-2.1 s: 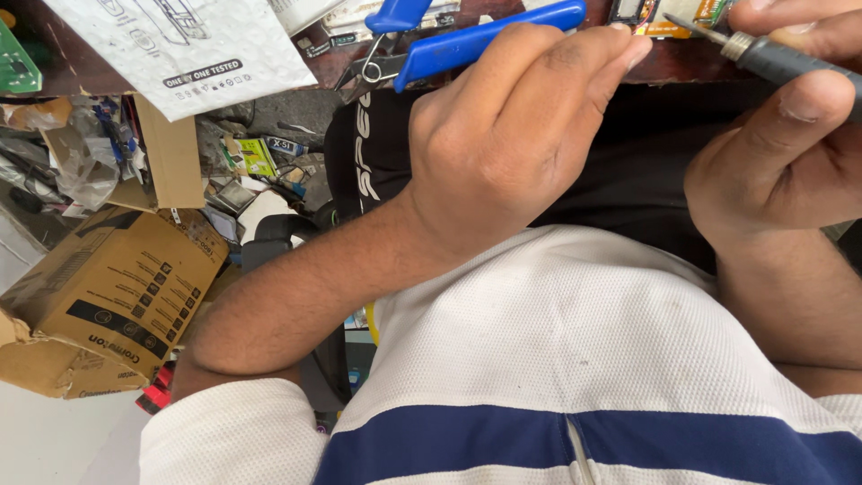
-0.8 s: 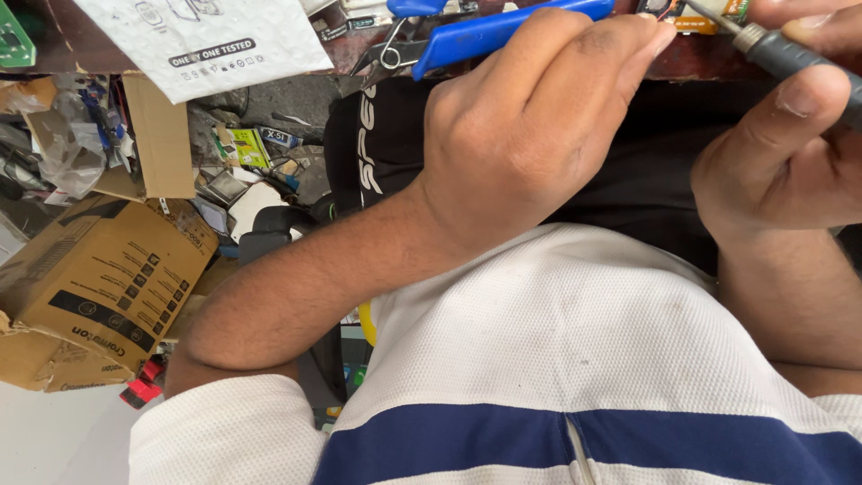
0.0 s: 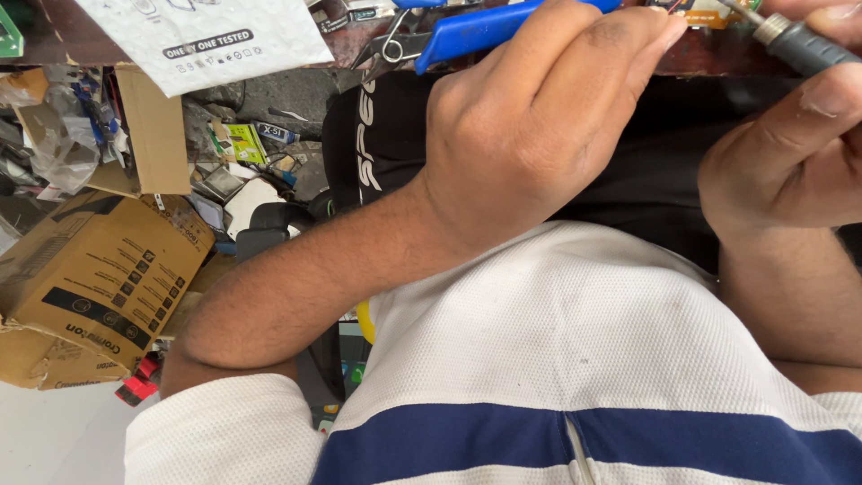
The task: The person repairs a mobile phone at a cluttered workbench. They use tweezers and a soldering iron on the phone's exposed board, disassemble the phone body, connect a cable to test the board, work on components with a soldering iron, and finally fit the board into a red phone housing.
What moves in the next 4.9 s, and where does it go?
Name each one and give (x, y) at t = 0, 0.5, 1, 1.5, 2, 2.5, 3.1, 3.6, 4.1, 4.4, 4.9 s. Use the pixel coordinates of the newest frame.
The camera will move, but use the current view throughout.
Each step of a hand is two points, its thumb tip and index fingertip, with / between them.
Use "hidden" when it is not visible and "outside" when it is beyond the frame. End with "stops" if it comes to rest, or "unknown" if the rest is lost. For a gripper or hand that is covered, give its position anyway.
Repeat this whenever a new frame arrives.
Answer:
soldering iron: (803, 47) (787, 52) (781, 54) (794, 54) (786, 52) (777, 56) (794, 50) (795, 51) (776, 54) (779, 53) (798, 48)
left hand: (648, 58)/(654, 9) (641, 60)/(652, 18) (639, 59)/(647, 17) (644, 57)/(651, 18) (639, 64)/(648, 23) (638, 54)/(647, 23) (640, 54)/(650, 21) (642, 58)/(652, 29) stops
right hand: (831, 93)/(800, 68) (820, 97)/(794, 48) (809, 103)/(782, 48) (814, 100)/(792, 78) (823, 96)/(792, 48) (800, 103)/(785, 38) (830, 93)/(788, 41) (831, 98)/(789, 49) (809, 101)/(780, 55) (818, 100)/(785, 53) (835, 97)/(795, 43)

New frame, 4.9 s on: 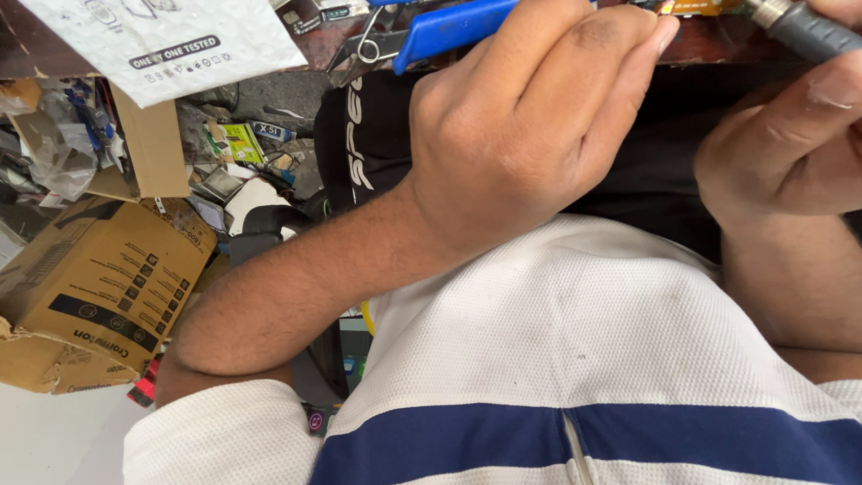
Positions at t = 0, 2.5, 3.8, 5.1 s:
phone circuit board with screen: (695, 5) (695, 5) outside (699, 95)
left hand: (635, 48)/(642, 18) (623, 13)/(615, 14) outside (678, 158)/(661, 41)

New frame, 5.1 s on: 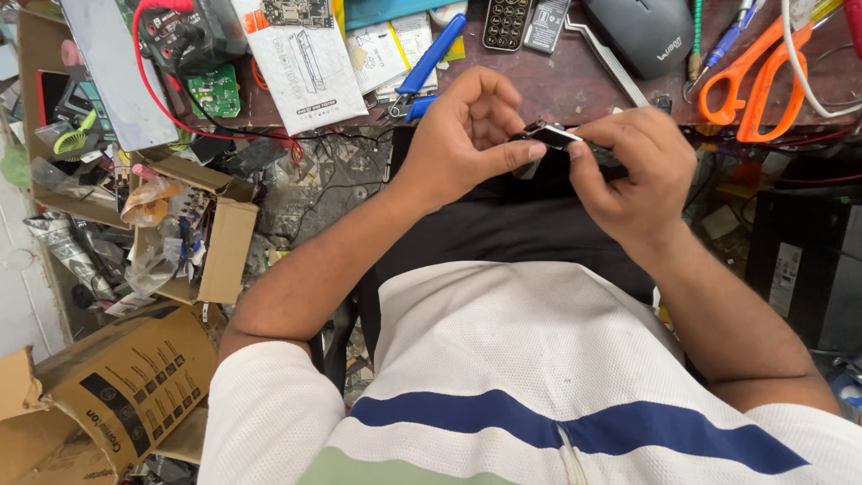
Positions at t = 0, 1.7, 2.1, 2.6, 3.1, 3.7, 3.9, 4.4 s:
phone circuit board with screen: (552, 140) (507, 104) (534, 140) (521, 141) (534, 151) stops
black phone housing: hidden hidden (587, 104) (556, 113) (526, 113) stops
small black wired speaker: hidden (447, 89) (487, 120) (496, 122) (498, 129) (498, 135) (494, 133) (503, 138)
left hand: (536, 154)/(518, 109) (484, 103)/(484, 50) (516, 131)/(523, 93) (509, 132)/(517, 98) (516, 139)/(523, 110) (515, 138)/(519, 114) (513, 140)/(519, 116) (520, 134)/(525, 106)

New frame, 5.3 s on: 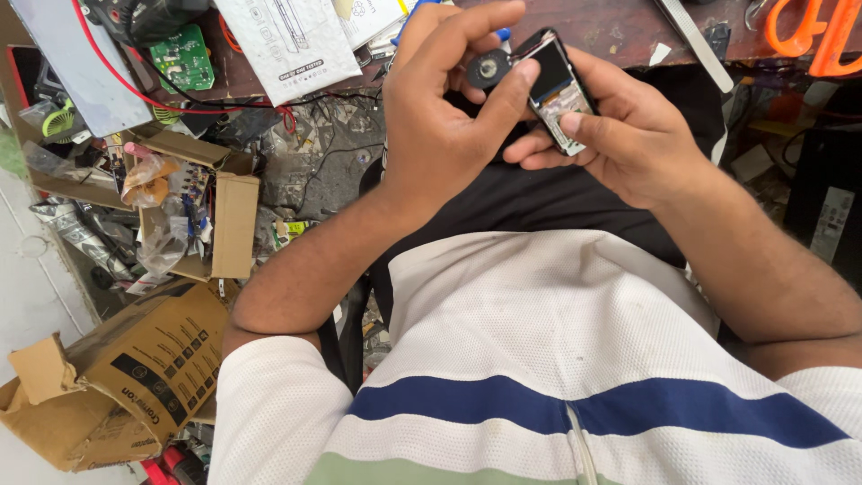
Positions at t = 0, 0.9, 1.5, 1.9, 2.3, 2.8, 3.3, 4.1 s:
phone circuit board with screen: (556, 94) (559, 121) (567, 129) (559, 132) (555, 133) (572, 166) (580, 158) hidden
black phone housing: (556, 89) (564, 108) (572, 109) (567, 109) (561, 108) (590, 153) (622, 190) (584, 181)
small black wired speaker: (488, 69) hidden hidden hidden hidden (530, 29) (537, 78) hidden
left hand: (524, 70)/(514, 22) (563, 109)/(563, 104) (566, 120)/(563, 93) (565, 115)/(554, 101) (559, 112)/(545, 112) (562, 193)/(565, 188) (549, 230)/(538, 230) (562, 203)/(570, 207)
right hand: (568, 117)/(537, 49) (594, 97)/(592, 60) (588, 117)/(590, 81) (580, 125)/(589, 97) (583, 124)/(587, 89) (589, 179)/(610, 171) (629, 252)/(666, 239) unknown

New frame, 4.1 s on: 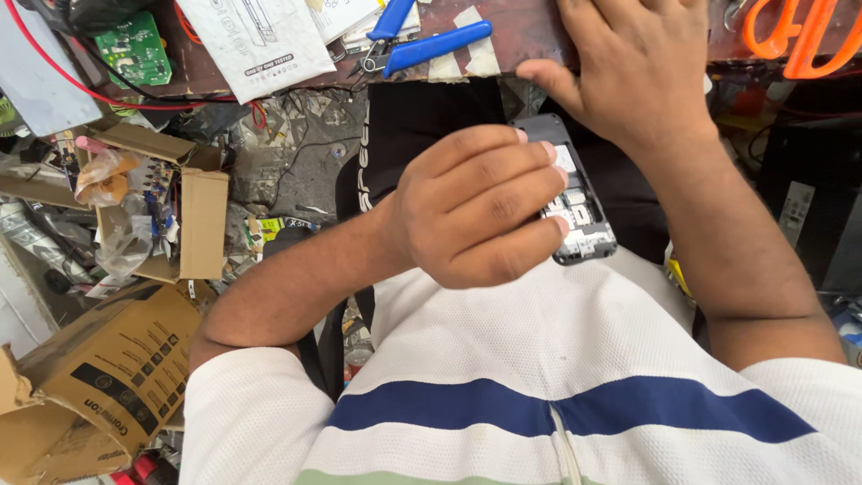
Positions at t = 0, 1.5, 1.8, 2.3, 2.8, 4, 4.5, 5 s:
phone circuit board with screen: hidden hidden hidden hidden hidden (525, 173) (549, 171) (571, 169)
black phone housing: (571, 189) (583, 178) (581, 195) (578, 200) (575, 213) (565, 218) (559, 213) (577, 167)
phone battery: hidden (602, 187) (593, 201) (587, 207) (579, 215) (566, 232) (563, 224) hidden
small black wired speaker: hidden (523, 134) (528, 145) (524, 144) (525, 150) hidden (510, 152) hidden
left hand: (549, 211)/(557, 216) (564, 224)/(542, 223) (567, 231)/(549, 229) (563, 232)/(548, 234) (557, 234)/(561, 240) (529, 241)/(539, 264) (523, 244)/(542, 262) (565, 174)/(551, 161)

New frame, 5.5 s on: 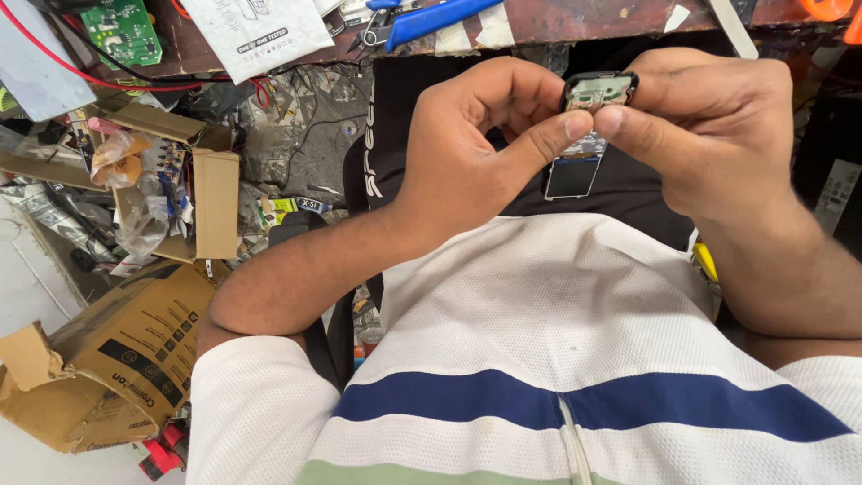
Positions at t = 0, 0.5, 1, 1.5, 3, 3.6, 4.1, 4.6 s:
phone circuit board with screen: (583, 140) (569, 134) (602, 60) (570, 64) (584, 62) (588, 37) (583, 28) (582, 25)
black phone housing: (593, 110) (582, 110) (591, 66) (560, 54) (576, 56) (578, 36) (574, 26) (573, 22)
left hand: (579, 127)/(565, 116) (574, 118)/(569, 109) (567, 105)/(538, 74) (575, 96)/(567, 93) (569, 120)/(565, 49) (571, 104)/(568, 11) (560, 99)/(561, 4) (558, 94)/outside
right hand: (604, 118)/(601, 97) (602, 114)/(592, 81) (655, 34)/outside (604, 101)/(594, 82) (597, 88)/(613, 93) (601, 65)/(619, 70) (597, 53)/(618, 46) (597, 48)/(614, 44)

